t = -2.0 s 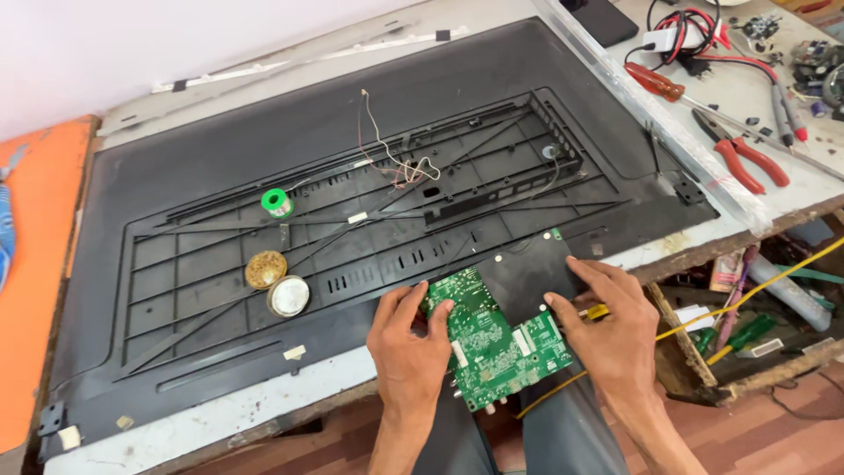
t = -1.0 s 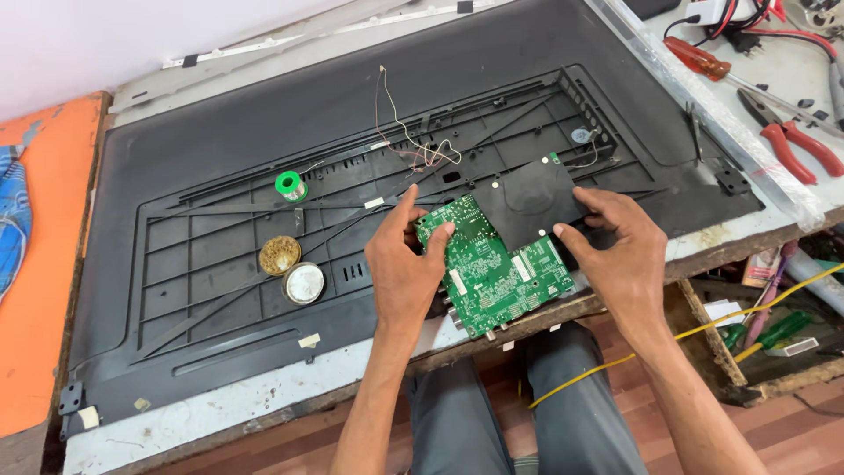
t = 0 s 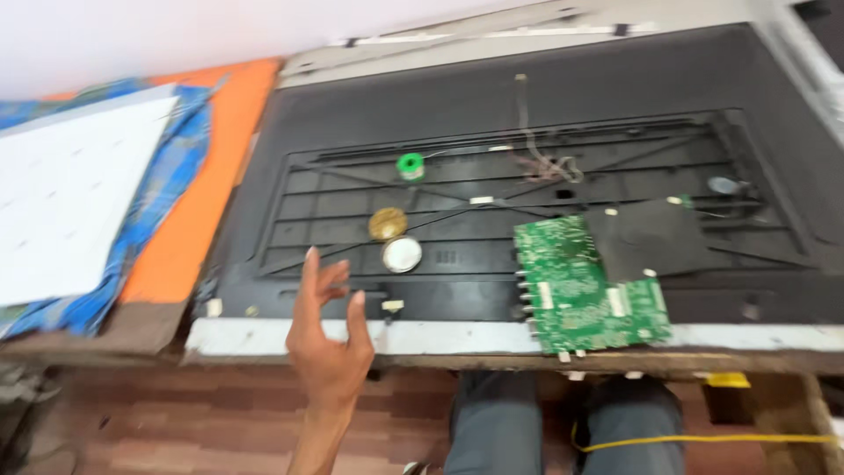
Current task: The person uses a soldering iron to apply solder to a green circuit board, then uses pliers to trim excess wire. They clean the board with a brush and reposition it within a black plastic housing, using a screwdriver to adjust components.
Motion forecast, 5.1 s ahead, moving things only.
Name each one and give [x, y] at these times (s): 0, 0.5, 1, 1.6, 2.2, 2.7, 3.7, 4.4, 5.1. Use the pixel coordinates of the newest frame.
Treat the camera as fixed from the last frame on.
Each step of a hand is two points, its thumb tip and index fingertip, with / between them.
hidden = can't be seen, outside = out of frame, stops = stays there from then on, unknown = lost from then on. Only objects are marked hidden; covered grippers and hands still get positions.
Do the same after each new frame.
green solder wire spool: [410, 166] [410, 166] [376, 187] [471, 383] [371, 392] [314, 267] [332, 247] [527, 249] [529, 239]
yellow soldering iron: hidden hidden hidden [589, 341] [487, 317] [535, 324] [609, 339] [739, 441] [672, 431]
left hand: [352, 295]/[305, 254] [383, 194]/[359, 149] [380, 189]/[376, 156] [482, 398]/[483, 359] [422, 375]/[419, 367] [335, 247]/[327, 244] [358, 230]/[352, 224] [550, 261]/[557, 252] [554, 244]/[555, 236]
right hand: [761, 208]/[758, 211] [783, 205]/[797, 208] [798, 377]/outside [520, 377]/[585, 378] [459, 359]/[503, 357] [487, 350]/[537, 354] [586, 385]/[616, 371] outside/[776, 469] outside/[708, 453]

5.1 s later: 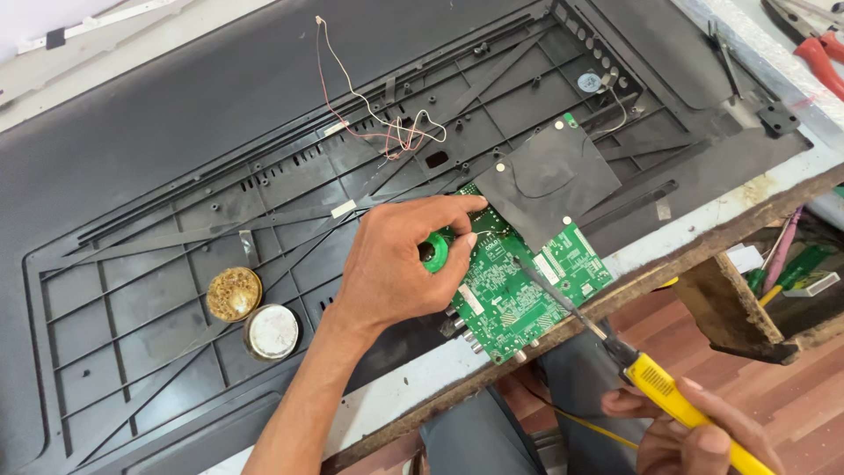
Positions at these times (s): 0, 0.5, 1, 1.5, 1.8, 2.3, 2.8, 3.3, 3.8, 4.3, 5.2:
yellow soldering iron: [653, 379] [617, 370] [612, 359] [611, 359] [609, 358] [609, 358] [607, 360] [608, 364] [612, 367] [608, 362] [609, 359]
right hand: [715, 421]/[688, 380] [652, 412]/[656, 371] [650, 402]/[652, 362] [643, 394]/[642, 364] [646, 395]/[646, 370] [648, 402]/[647, 375] [627, 391]/[628, 351] [634, 386]/[625, 356] [643, 416]/[653, 385] [637, 402]/[641, 369] [644, 407]/[651, 364]

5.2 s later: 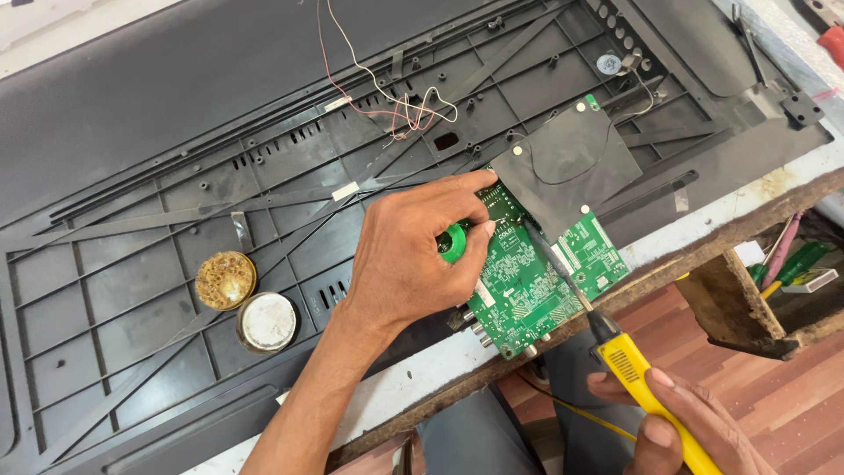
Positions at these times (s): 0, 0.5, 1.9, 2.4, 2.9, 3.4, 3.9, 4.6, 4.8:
right hand: [660, 408]/[668, 364] [658, 404]/[669, 365] [650, 402]/[658, 368] [642, 417]/[654, 378] [641, 413]/[650, 376] [637, 421]/[647, 377] [640, 414]/[652, 378] [638, 403]/[648, 375] [636, 402]/[646, 374]

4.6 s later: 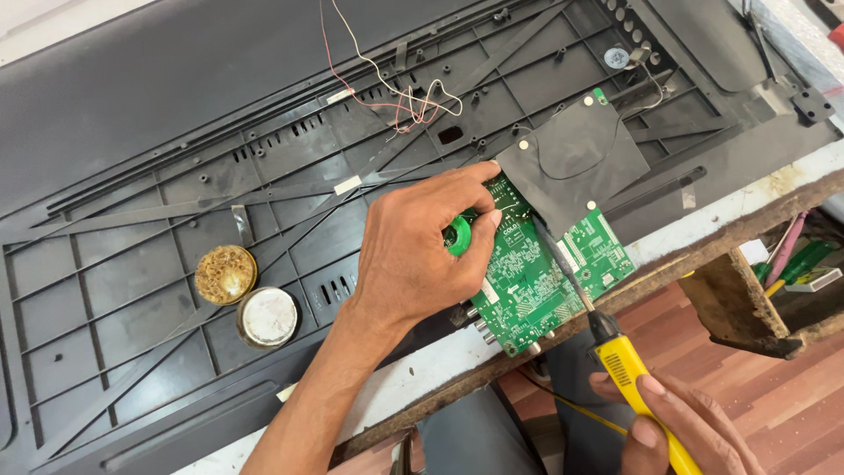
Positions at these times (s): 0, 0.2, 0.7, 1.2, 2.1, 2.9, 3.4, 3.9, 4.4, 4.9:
yellow soldering iron: [620, 359] [619, 359] [628, 366] [619, 367] [615, 364] [604, 367] [609, 370] [606, 361] [622, 353] [626, 349]
left hand: [489, 216]/[482, 213] [487, 219]/[480, 217] [489, 218]/[481, 216] [488, 220]/[480, 218] [489, 219]/[479, 214] [487, 218]/[479, 216] [489, 216]/[482, 213] [482, 224]/[473, 218] [481, 227]/[471, 223] [477, 227]/[467, 223]
right hand: [646, 404]/[656, 375] [644, 402]/[654, 374] [639, 406]/[646, 362] [642, 417]/[654, 383] [638, 408]/[650, 380] [624, 401]/[616, 377] [632, 416]/[619, 387] [627, 411]/[635, 376] [657, 399]/[668, 359] [673, 397]/[678, 355]

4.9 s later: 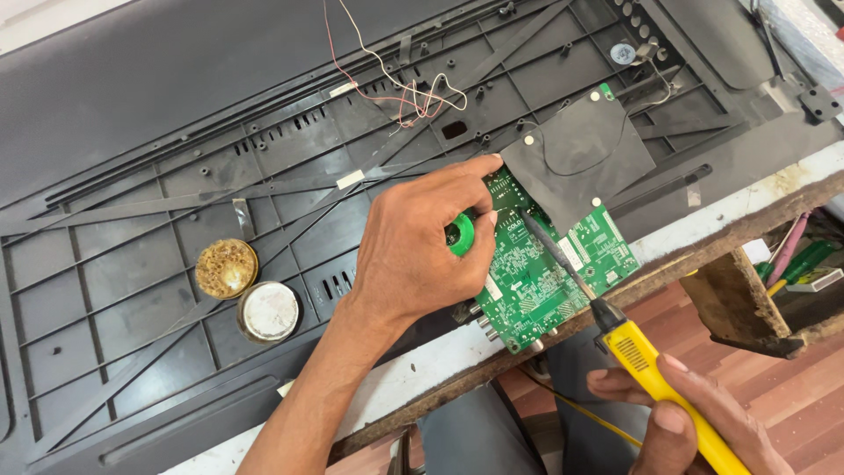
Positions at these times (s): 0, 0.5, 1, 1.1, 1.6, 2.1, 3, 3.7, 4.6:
yellow soldering iron: [630, 346] [629, 348] [630, 351] [623, 351] [621, 350] [641, 360] [627, 363] [628, 364] [621, 361]
right hand: [677, 394]/[682, 352] [666, 393]/[675, 349] [665, 395]/[679, 355] [658, 400]/[672, 358] [659, 397]/[671, 358] [671, 408]/[687, 370] [644, 412]/[657, 370] [647, 408]/[661, 380] [641, 396]/[653, 367]

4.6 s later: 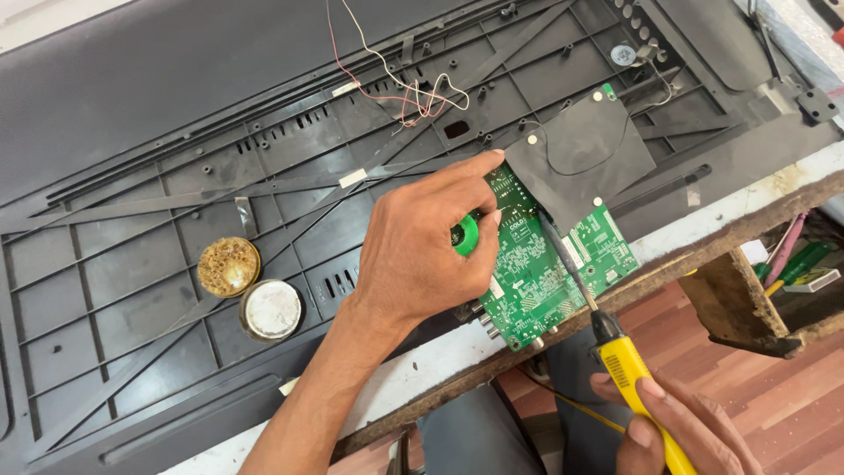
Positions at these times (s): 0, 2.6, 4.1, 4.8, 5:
green circuit board with black sheet: [553, 227] [553, 227] [553, 227] [572, 259] [560, 243]
green solder wire spool: [464, 235] hidden hidden [45, 367] [45, 367]
yellow soldering iron: [621, 360] outside hidden hidden hidden
pink toothbrush: [786, 247] [786, 247] [786, 247] [800, 270] hidden
right hand: [640, 396]/[653, 366] outside [771, 259]/[767, 242] [832, 228]/outside unknown

